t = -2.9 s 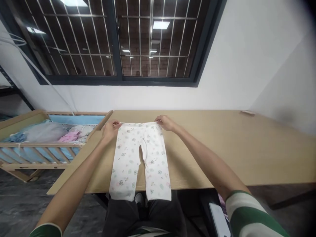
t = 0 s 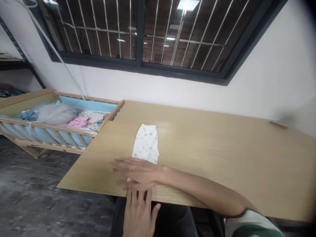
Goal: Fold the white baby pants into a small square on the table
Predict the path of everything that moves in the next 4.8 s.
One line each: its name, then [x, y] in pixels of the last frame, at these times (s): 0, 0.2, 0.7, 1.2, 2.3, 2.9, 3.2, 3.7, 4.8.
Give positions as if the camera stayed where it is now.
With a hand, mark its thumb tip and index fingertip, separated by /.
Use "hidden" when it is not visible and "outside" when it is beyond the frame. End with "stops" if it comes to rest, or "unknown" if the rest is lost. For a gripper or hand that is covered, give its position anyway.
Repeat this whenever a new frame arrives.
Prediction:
white patterned baby pants: [145, 150] [146, 153] [144, 160] [144, 157] [157, 173] [151, 154] [156, 155] [153, 151] [151, 153]
left hand: [154, 200]/[151, 183] [153, 201]/[149, 188] [157, 202]/[153, 180] [154, 198]/[152, 180] [140, 202]/[149, 196] [145, 138]/[145, 136] [152, 153]/[148, 145] [163, 184]/[155, 171] [141, 169]/[145, 167]
right hand: [123, 186]/[112, 168] [130, 191]/[120, 179] [136, 156]/[129, 147] [141, 132]/[137, 126] [173, 205]/[166, 205] [157, 141]/[158, 137] [153, 145]/[151, 134] [147, 178]/[136, 165] [160, 170]/[158, 166]

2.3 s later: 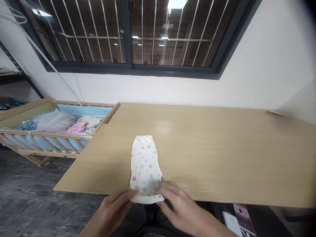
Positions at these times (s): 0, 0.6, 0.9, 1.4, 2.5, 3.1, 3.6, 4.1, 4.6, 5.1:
white patterned baby pants: [146, 168] [144, 152] [148, 153] [145, 149] [144, 151] [143, 141] stops
left hand: [129, 196]/[138, 190] [138, 137]/[138, 135] [144, 151]/[140, 143] [156, 179]/[147, 167] [133, 167]/[138, 165] [133, 136]/[134, 137] [137, 133]/[137, 132] [146, 142]/[142, 133] [141, 139]/[140, 131] [140, 146]/[142, 138]
right hand: [160, 197]/[153, 198] [150, 139]/[151, 136] [143, 143]/[142, 133] [138, 174]/[128, 163] [151, 166]/[150, 163] [151, 135]/[149, 136] [152, 133]/[152, 129] [144, 143]/[144, 133] [147, 142]/[147, 133] [151, 146]/[147, 137]

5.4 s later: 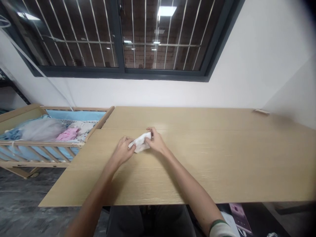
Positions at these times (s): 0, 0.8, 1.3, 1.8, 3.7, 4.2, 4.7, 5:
white patterned baby pants: [141, 142] [141, 158] [139, 152] [140, 156] outside outside [150, 166] [146, 161]
left hand: [134, 145]/[136, 142] [144, 169]/[136, 158] [148, 178]/[140, 166] [141, 170]/[135, 163] [61, 233]/[64, 214] unknown
right hand: [146, 138]/[145, 129] [133, 151]/[129, 140] [134, 162]/[127, 153] [140, 144]/[138, 136] outside/[123, 217] outside [176, 127]/[174, 125] [162, 128]/[160, 129]

